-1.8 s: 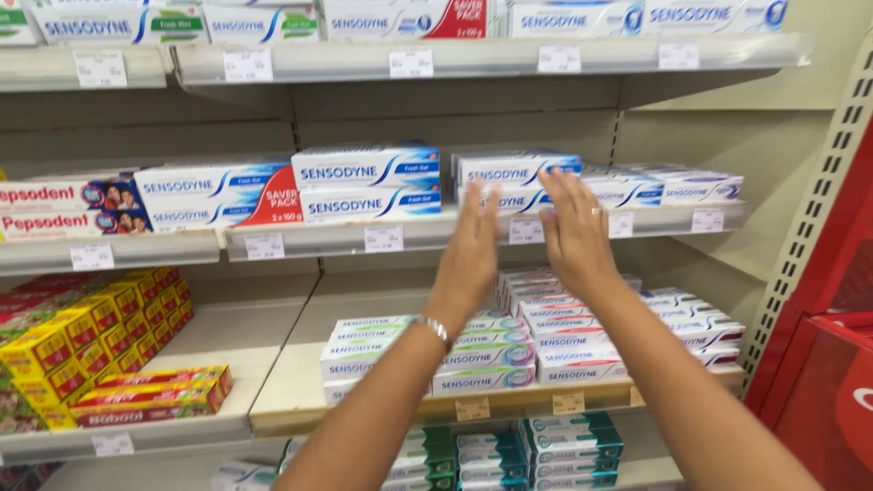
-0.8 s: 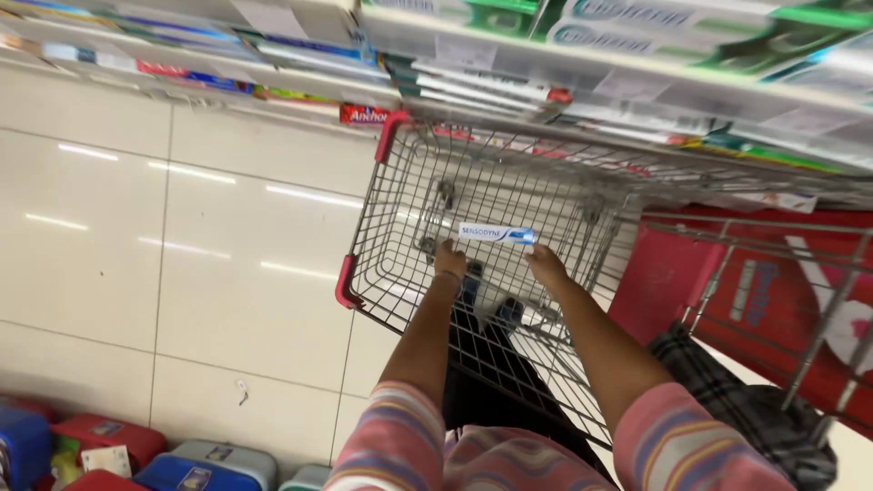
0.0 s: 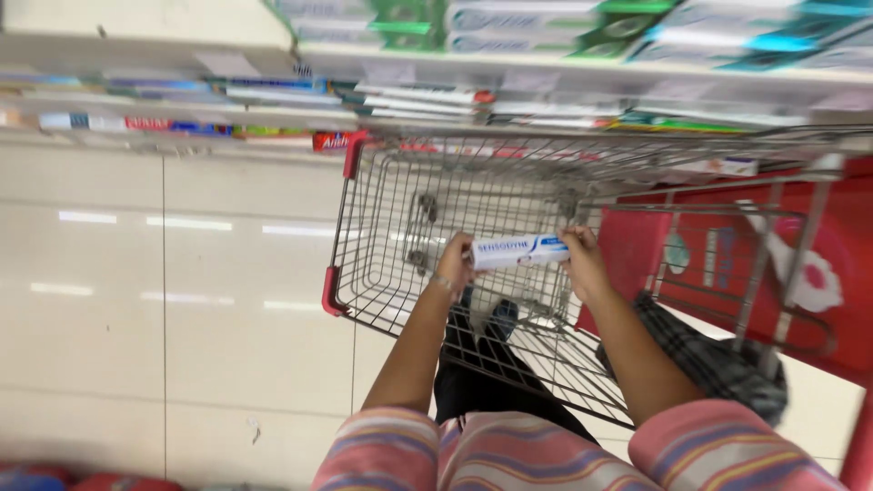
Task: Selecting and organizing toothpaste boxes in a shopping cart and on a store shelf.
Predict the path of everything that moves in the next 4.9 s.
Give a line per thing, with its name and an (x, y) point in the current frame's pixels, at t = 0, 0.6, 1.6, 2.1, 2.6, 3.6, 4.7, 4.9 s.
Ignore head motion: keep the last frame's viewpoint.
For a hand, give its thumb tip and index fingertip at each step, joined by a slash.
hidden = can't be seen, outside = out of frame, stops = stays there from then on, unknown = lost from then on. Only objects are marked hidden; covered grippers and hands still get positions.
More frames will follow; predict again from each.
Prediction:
blue and white Sensodyne toothpaste box: (520, 250) (633, 354) (628, 343) (640, 353) (614, 334) (601, 338) (584, 335) (580, 342)
dark plaid cloth: (709, 361) (747, 427) (735, 405) (720, 402) (694, 393) (669, 385) (621, 369) (605, 397)
left hand: (469, 235)/(478, 239) (616, 324)/(635, 358) (620, 304)/(634, 332) (641, 357)/(639, 306) (599, 307)/(617, 324) (586, 310)/(606, 317) (565, 302)/(596, 319) (569, 309)/(586, 301)
right hand: (563, 233)/(565, 233) (756, 362)/(760, 352) (697, 341)/(722, 334) (705, 338)/(738, 305) (662, 317)/(686, 291) (639, 312)/(659, 284) (594, 350)/(601, 329) (578, 380)/(578, 357)

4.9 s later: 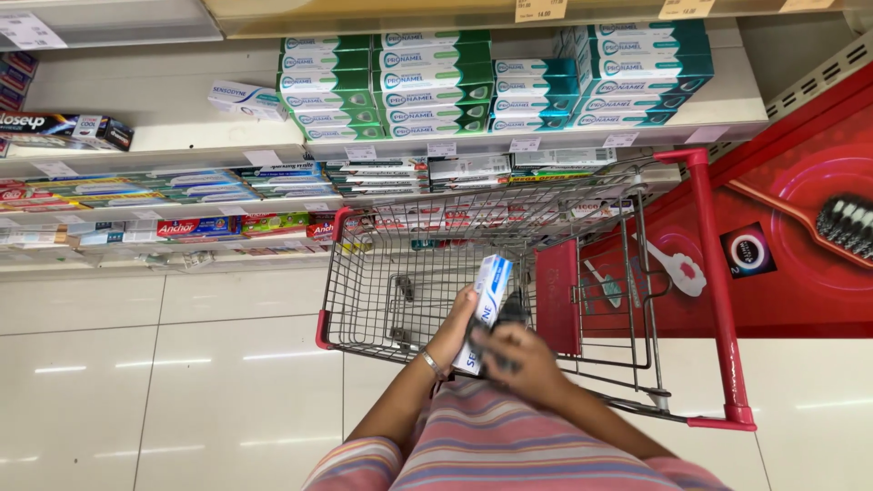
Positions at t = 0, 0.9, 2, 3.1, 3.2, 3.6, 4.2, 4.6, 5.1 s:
blue and white Sensodyne toothpaste box: (483, 312) (518, 339) (593, 304) outside outside outside outside outside outside
dark plaid cloth: (499, 341) (568, 310) (631, 343) stops
left hand: (470, 289)/(489, 289) (529, 331)/(536, 330) (583, 324)/(579, 291) outside outside outside outside outside outside
right hand: (491, 349)/(483, 325) (564, 287)/(573, 264) (631, 302)/(660, 256) unknown

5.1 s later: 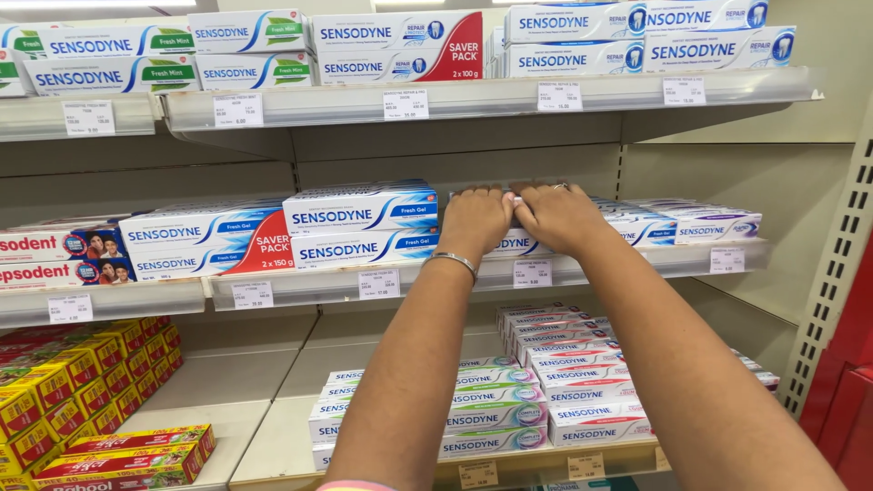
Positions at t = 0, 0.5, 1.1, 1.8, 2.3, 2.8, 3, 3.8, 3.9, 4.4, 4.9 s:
blue and white Sensodyne toothpaste box: (513, 203) (566, 174) (566, 174) (566, 174) (566, 174) (566, 174) (566, 174) (566, 174) (566, 174) (566, 174) hidden
blue and white Sensodyne toothpaste box: hidden hidden outside outside outside outside outside outside outside (544, 296) (535, 168)
left hand: (511, 195)/(498, 198) (549, 357)/(531, 296) outside outside outside outside outside outside outside (469, 321)/(447, 278) (477, 189)/(466, 154)
right hand: (519, 203)/(520, 190) (556, 358)/(548, 301) outside outside outside outside outside outside outside (607, 318)/(648, 267) (587, 174)/(598, 138)

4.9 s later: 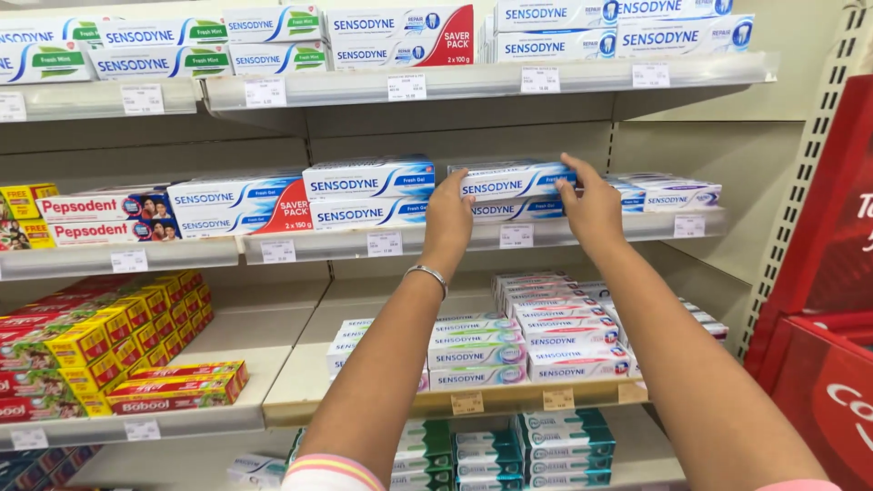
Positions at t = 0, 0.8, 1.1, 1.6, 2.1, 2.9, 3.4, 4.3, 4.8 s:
blue and white Sensodyne toothpaste box: (517, 180) (512, 174) (506, 173) (505, 169) (505, 164) (497, 189) stops
left hand: (472, 197)/(463, 169) (501, 177)/(495, 165) (506, 200)/(493, 163) (506, 197)/(495, 160) (502, 200)/(498, 151) (501, 209)/(509, 139) (518, 383)/(502, 329) outside outside
right hand: (558, 184)/(566, 155) (527, 173)/(523, 162) (516, 198)/(521, 161) (518, 200)/(524, 156) (524, 195)/(527, 148) (516, 201)/(530, 138) (499, 372)/(503, 318) outside outside

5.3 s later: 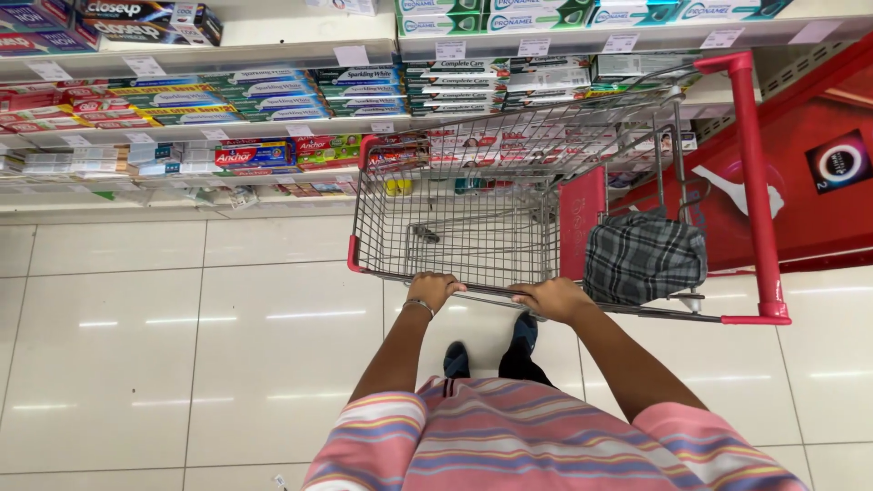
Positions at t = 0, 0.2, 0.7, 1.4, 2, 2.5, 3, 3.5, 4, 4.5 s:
large Sensodyne Fresh Gel box: hidden hidden hidden hidden hidden outside hidden (502, 216) (491, 279) (486, 279)
left hand: (468, 289)/(451, 287) (467, 286)/(451, 285) (462, 286)/(449, 269) outside outside outside outside (460, 242)/(461, 214) (465, 291)/(459, 273) (466, 304)/(456, 282)
right hand: (515, 300)/(512, 285) (513, 298)/(510, 285) (511, 267)/(516, 261) outside outside outside outside (519, 240)/(554, 192) (513, 284)/(526, 277) (499, 290)/(506, 277)

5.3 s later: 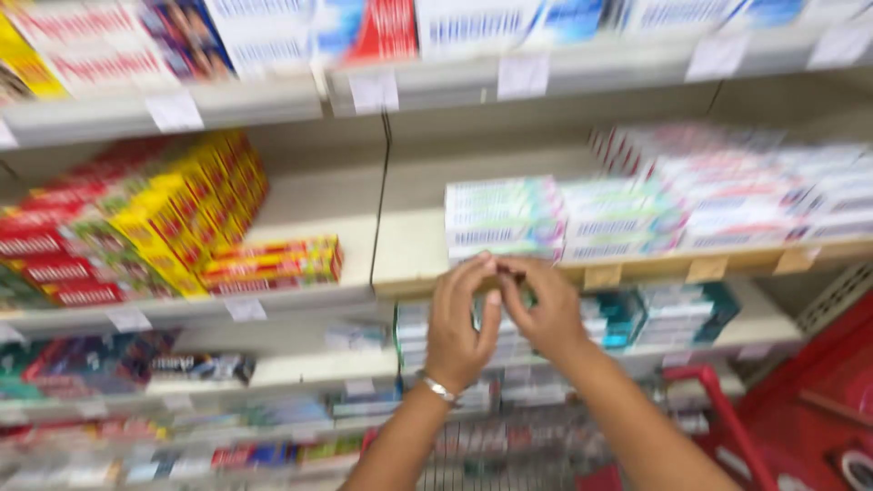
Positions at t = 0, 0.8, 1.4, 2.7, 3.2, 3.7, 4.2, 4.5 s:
large Sensodyne Fresh Gel box: (511, 23) (475, 72) (481, 56) outside outside outside outside outside
left hand: (495, 294)/(490, 265) (440, 81)/(443, 69) (438, 72)/(451, 46) outside outside outside outside outside
right hand: (506, 274)/(502, 252) (507, 82)/(503, 37) (519, 90)/(523, 43) outside outside outside outside outside

